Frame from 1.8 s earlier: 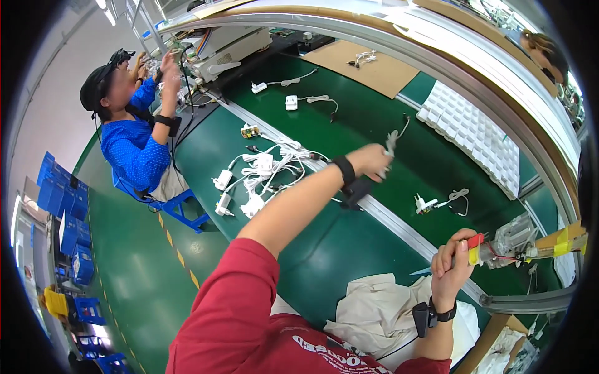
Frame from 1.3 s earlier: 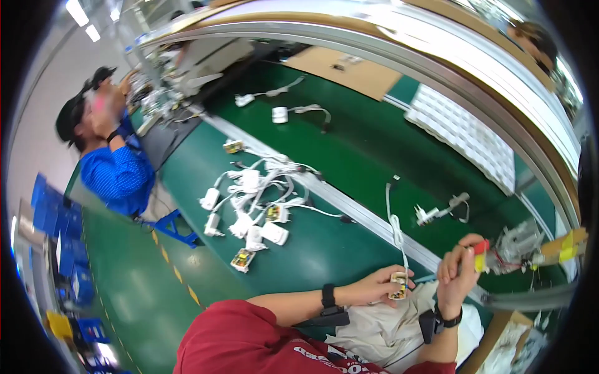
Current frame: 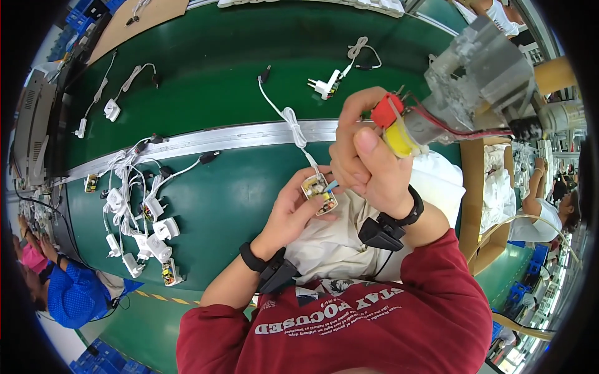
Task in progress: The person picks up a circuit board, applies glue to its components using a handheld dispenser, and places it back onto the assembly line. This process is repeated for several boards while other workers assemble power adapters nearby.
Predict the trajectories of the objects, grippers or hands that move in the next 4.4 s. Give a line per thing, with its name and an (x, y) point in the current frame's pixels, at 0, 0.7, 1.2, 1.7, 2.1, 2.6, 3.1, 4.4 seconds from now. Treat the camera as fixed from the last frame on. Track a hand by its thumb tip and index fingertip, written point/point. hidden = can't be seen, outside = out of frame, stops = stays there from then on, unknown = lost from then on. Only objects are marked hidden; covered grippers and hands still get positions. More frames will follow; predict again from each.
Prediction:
handheld glue dispenser with blue nozzle: (398, 131) (397, 146) (388, 158) (393, 151) (427, 124) (413, 110) (410, 84) (335, 65)
open white power adapter with cable: (319, 194) (310, 190) (319, 189) (319, 189) (330, 161) (347, 120) (366, 74) (366, 74)
left hand: (323, 197)/(327, 169) (308, 193)/(317, 162) (305, 184)/(322, 162) (293, 177)/(323, 161) (315, 146)/(331, 135) (288, 81)/(285, 61) (381, 263)/(386, 255) (440, 299)/(456, 305)
right hand: (364, 130)/(356, 127) (362, 144)/(359, 143) (355, 165)/(351, 157) (367, 155)/(344, 132) (413, 111)/(377, 101) (389, 97)/(365, 94) (383, 71)/(363, 73) (265, 58)/(263, 76)

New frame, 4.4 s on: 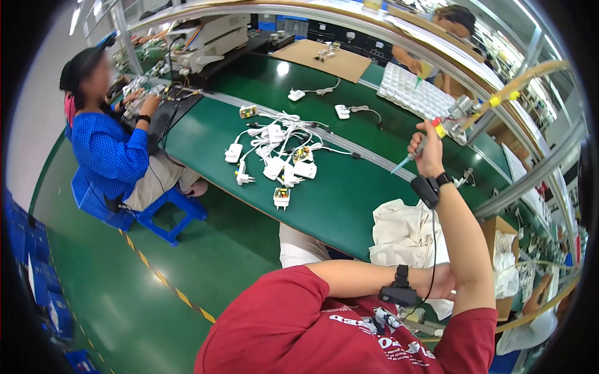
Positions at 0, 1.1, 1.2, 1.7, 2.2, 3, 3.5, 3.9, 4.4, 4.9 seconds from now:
handheld glue dispenser with blue nozzle: (439, 130) (438, 125) (439, 126) (442, 145) (444, 168) (444, 146) (440, 151) stops
open white power adapter with cable: (343, 111) (343, 111) (343, 111) (343, 111) (359, 122) (393, 204) (395, 200) (394, 201) (392, 193) (395, 192)
left hand: (468, 265)/(478, 278) (430, 269)/(448, 270) (439, 261)/(453, 260) (398, 199)/(401, 200) (369, 126)/(356, 115) (395, 213)/(399, 202) (396, 211)/(400, 200) (395, 211)/(400, 201) (392, 197)/(396, 192) (394, 195)/(398, 192)
right hand: (425, 119)/(417, 126) (427, 118)/(421, 126) (429, 118)/(423, 125) (432, 137)/(427, 141) (430, 163)/(429, 160) (439, 139)/(427, 143) (432, 146)/(428, 155) (432, 144)/(428, 153) (436, 149)/(431, 160) (435, 148)/(430, 157)

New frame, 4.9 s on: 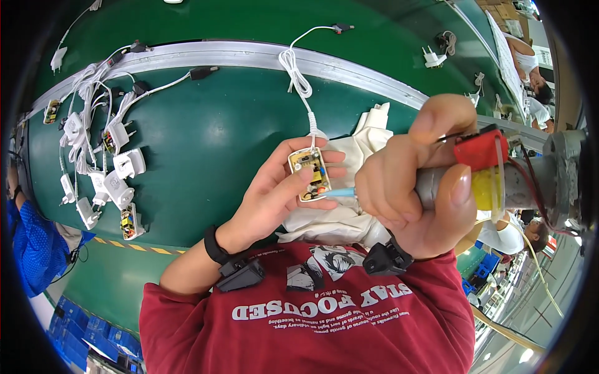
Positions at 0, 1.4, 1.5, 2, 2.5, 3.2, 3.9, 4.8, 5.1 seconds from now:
handheld glue dispenser with blue nozzle: (487, 180) (421, 218) (416, 207) (440, 188) (451, 173) (485, 124) (436, 93) (448, 144) (430, 174)
open white power adapter with cable: (310, 174) hidden hidden outside stops
open white power adapter with cable: (122, 6) (122, 6) (122, 6) outside outside (267, 200) (272, 179) stops
left hand: (309, 166)/(322, 140) (322, 0)/outside (305, 15)/outside outside outside (272, 187)/(288, 155) (286, 187)/(289, 154) (278, 173)/(288, 147) (275, 173)/(289, 145)
right hand: (473, 164)/(429, 145) (415, 243)/(398, 206) (408, 217)/(395, 190) (424, 178)/(401, 173) unknown

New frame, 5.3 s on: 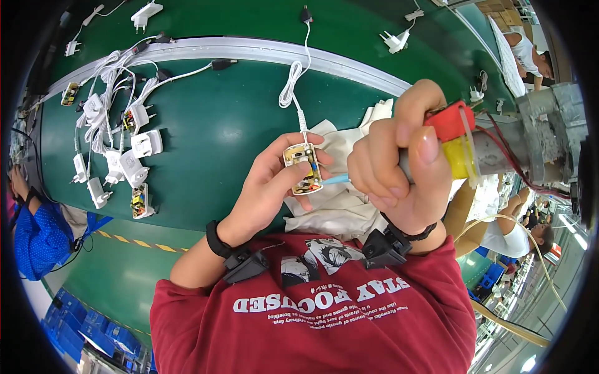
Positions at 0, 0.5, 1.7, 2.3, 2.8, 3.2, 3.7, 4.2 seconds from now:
handheld glue dispenser with blue nozzle: (459, 150) (453, 160) (453, 150) (430, 144) (433, 84) (428, 108) (425, 102) (429, 134)
open white power adapter with cable: (303, 168) (310, 169) (384, 10) stops
open white power adapter with cable: (145, 14) (145, 14) (145, 14) (206, 5) (297, 178) (301, 180) (293, 172) (288, 164)
left hand: (305, 164)/(319, 141) (306, 160)/(325, 140) (308, 7)/outside (233, 22)/(223, 22) (290, 169)/(299, 142) (300, 185)/(310, 151) (295, 182)/(303, 148) (286, 168)/(299, 135)
right hand: (440, 124)/(409, 133) (426, 147)/(396, 143) (433, 133)/(412, 133) (400, 128)/(382, 132) (391, 55)/(372, 67) (386, 77)/(373, 92) (378, 72)/(363, 80) (390, 118)/(374, 121)

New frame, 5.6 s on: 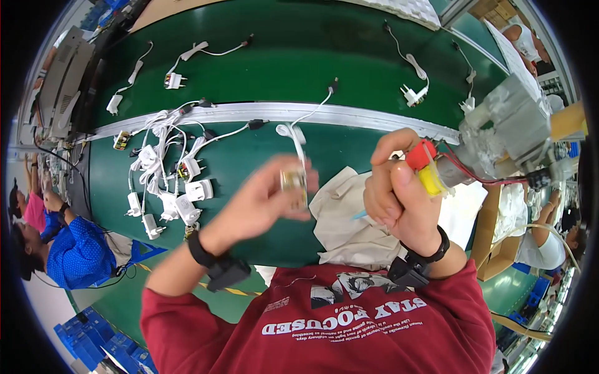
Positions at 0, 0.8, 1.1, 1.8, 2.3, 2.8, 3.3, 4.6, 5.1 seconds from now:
handheld glue dispenser with blue nozzle: (429, 173) (433, 175) (409, 188) (390, 139) (379, 160) (388, 173) (382, 182) (422, 179) (413, 181)
open white power adapter with cable: (293, 186) (411, 101) stops
open white power adapter with cable: (173, 81) (187, 78) (188, 77) (291, 223) (291, 221) (287, 211) (288, 212) (233, 166) (300, 66)
left hand: (303, 183)/(313, 157) (204, 45)/(187, 51) (193, 64)/(194, 74) (318, 223)/(324, 196) (320, 229)/(327, 198) (314, 214)/(320, 188) (311, 212)/(321, 188) (301, 125)/(317, 106) (312, 81)/(311, 52)
right hand: (402, 164)/(381, 159) (406, 163)/(395, 166) (376, 180)/(368, 182) (353, 119)/(341, 130) (345, 144)/(348, 161) (361, 154)/(354, 164) (353, 169)/(352, 176) (399, 168)/(374, 160) (386, 174)/(377, 174)

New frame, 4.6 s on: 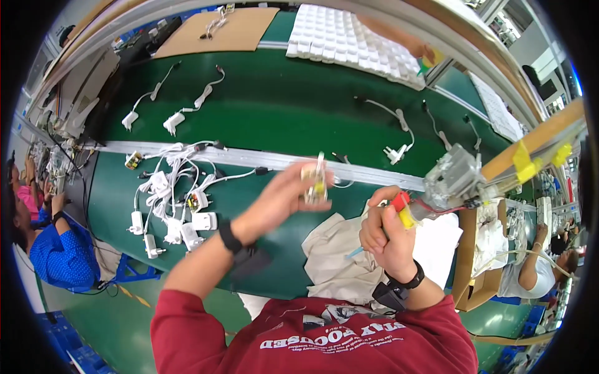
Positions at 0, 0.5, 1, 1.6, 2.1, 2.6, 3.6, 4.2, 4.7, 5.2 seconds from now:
handheld glue dispenser with blue nozzle: (406, 212) (400, 218) (392, 207) (387, 184) (363, 190) (363, 190) (355, 215) (371, 206) (378, 208) (376, 198)
open white power adapter with cable: (315, 184) (322, 131) (352, 149) stops
open white power adapter with cable: (174, 122) (174, 122) (181, 121) (283, 225) (304, 252) (301, 246) (303, 243) (286, 234) (294, 181) (303, 127)
open white power adapter with cable: (130, 120) (130, 120) (130, 120) (130, 120) (130, 120) (130, 120) (130, 120) (130, 120) (130, 120) (178, 121)
left hand: (315, 177)/(326, 163) (317, 142)/(318, 116) (186, 122)/(179, 112) (292, 220)/(295, 211) (311, 258)/(317, 237) (307, 252)/(314, 233) (292, 237)/(313, 228) (286, 223)/(302, 215) (316, 139)/(317, 122) (179, 124)/(173, 114)
right hand: (390, 205)/(371, 202) (379, 213)/(372, 214) (375, 200)/(366, 205) (364, 176)/(352, 181) (341, 179)/(339, 194) (341, 183)/(339, 193) (329, 217)/(328, 219) (357, 201)/(340, 199) (360, 202)/(351, 206) (356, 191)/(350, 195)

